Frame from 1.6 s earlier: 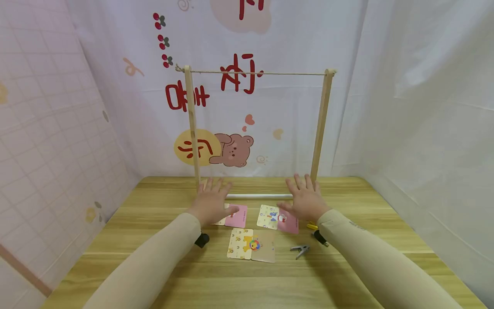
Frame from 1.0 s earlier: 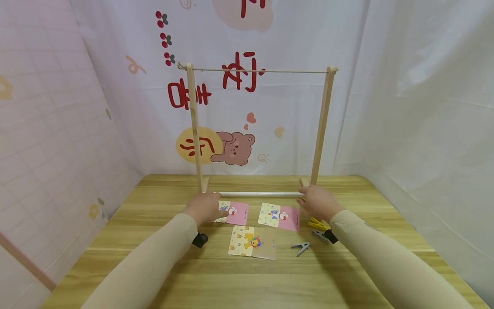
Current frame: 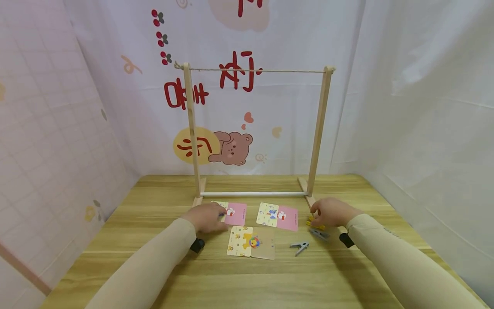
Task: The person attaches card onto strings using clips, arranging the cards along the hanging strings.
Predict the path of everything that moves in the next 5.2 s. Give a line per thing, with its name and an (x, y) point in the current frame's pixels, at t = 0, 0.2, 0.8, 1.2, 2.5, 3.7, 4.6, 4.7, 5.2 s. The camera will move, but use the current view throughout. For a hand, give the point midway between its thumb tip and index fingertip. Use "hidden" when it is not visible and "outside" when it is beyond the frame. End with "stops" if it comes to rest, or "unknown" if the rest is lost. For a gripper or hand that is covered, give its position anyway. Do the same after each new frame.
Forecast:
pink and yellow Hello Kitty card: (229, 213) (229, 214) (229, 215) (229, 215) (229, 219) (230, 202) (226, 170) (226, 164) (222, 134)
yellow clothespin: (314, 221) (313, 221) (311, 219) (310, 219) (309, 220) (308, 210) (284, 174) (278, 166) (260, 122)
left hand: (228, 223) (227, 223) (225, 219) (227, 217) (223, 226) (229, 194) (223, 164) (221, 159) (216, 128)
right hand: (313, 222) (315, 227) (311, 225) (310, 225) (309, 226) (307, 216) (284, 178) (279, 170) (261, 124)

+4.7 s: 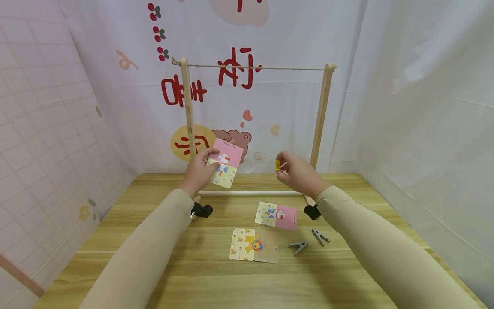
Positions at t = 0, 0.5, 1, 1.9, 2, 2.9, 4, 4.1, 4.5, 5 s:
pink and yellow Hello Kitty card: (225, 163) (221, 132) (219, 110) (219, 94) (220, 94) (221, 96) (225, 99) (225, 99) (230, 97) (230, 98)
yellow clothespin: (278, 165) (259, 120) (245, 78) (236, 61) (236, 61) (235, 64) (233, 70) (233, 71) (232, 64) (232, 64)
left hand: (220, 157) (214, 126) (212, 102) (210, 88) (210, 89) (212, 92) (216, 94) (216, 95) (217, 96) (215, 102)
right hand: (278, 169) (261, 122) (246, 80) (237, 59) (237, 59) (235, 59) (232, 65) (231, 66) (234, 65) (242, 80)

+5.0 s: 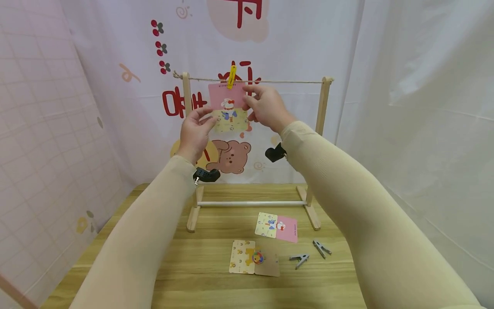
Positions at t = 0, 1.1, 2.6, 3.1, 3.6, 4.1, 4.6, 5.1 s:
tan and yellow lion card: (255, 257) (255, 257) (255, 257) (255, 257) (254, 258) (246, 259) (246, 260) (241, 259)
left hand: (215, 113) (225, 164) (242, 245) (247, 256) (244, 264) (245, 259) (245, 260) (238, 261)
right hand: (241, 91) (286, 161) (315, 239) (313, 251) (306, 255) (303, 257) (302, 259) (301, 261)

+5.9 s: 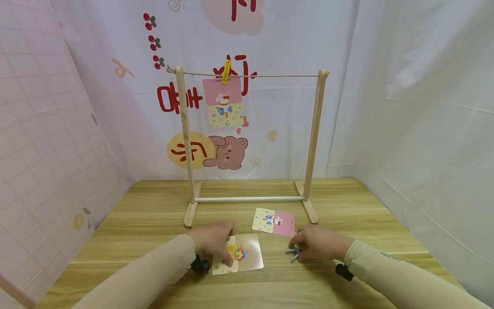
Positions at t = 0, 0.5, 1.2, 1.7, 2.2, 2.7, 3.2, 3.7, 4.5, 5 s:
tan and yellow lion card: (237, 254) (238, 250) (239, 235) (244, 221) (246, 214) (248, 205) (250, 195) (252, 191) (255, 173) (255, 150)
gray clothespin: (295, 252) (293, 251) (292, 251) (294, 247) (295, 235) (296, 222) (291, 209) (287, 199) (285, 173) (278, 144)
left hand: (233, 253) (240, 244) (240, 230) (242, 218) (243, 212) (245, 203) (246, 196) (248, 192) (252, 173) (249, 151)
right hand: (296, 257) (294, 256) (290, 258) (292, 253) (292, 241) (292, 226) (289, 214) (287, 205) (287, 176) (282, 146)

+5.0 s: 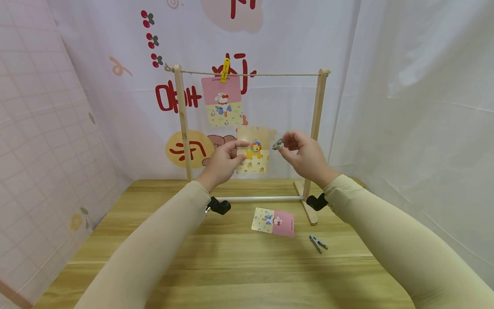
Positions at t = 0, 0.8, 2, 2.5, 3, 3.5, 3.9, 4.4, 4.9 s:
tan and yellow lion card: (254, 150) (259, 112) (259, 101) (256, 102) stops
gray clothespin: (278, 143) (275, 78) (266, 66) stops
left hand: (248, 151) (252, 112) (254, 102) (251, 103) (251, 104) (251, 103) (252, 103) (249, 103) (247, 102)
right hand: (282, 146) (278, 78) (268, 64) stops

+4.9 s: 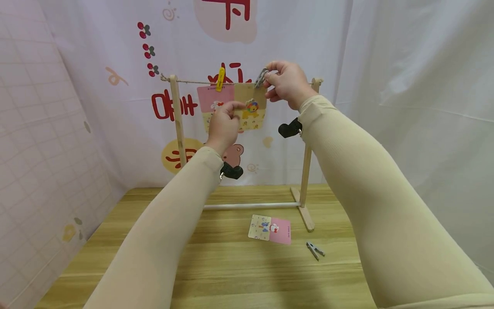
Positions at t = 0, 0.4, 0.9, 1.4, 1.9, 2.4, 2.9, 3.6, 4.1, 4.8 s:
pink and yellow Hello Kitty card: (270, 229) (270, 229) (270, 229) (270, 229) (270, 229) (270, 229) (270, 229) (270, 229) (268, 230) (256, 233)
left hand: (242, 110) (243, 110) (243, 111) (241, 116) (240, 137) (243, 168) (250, 199) (259, 235) (255, 246) (246, 238)
right hand: (264, 73) (263, 74) (264, 75) (269, 82) (280, 112) (289, 160) (300, 209) (313, 250) (317, 257) (315, 252)

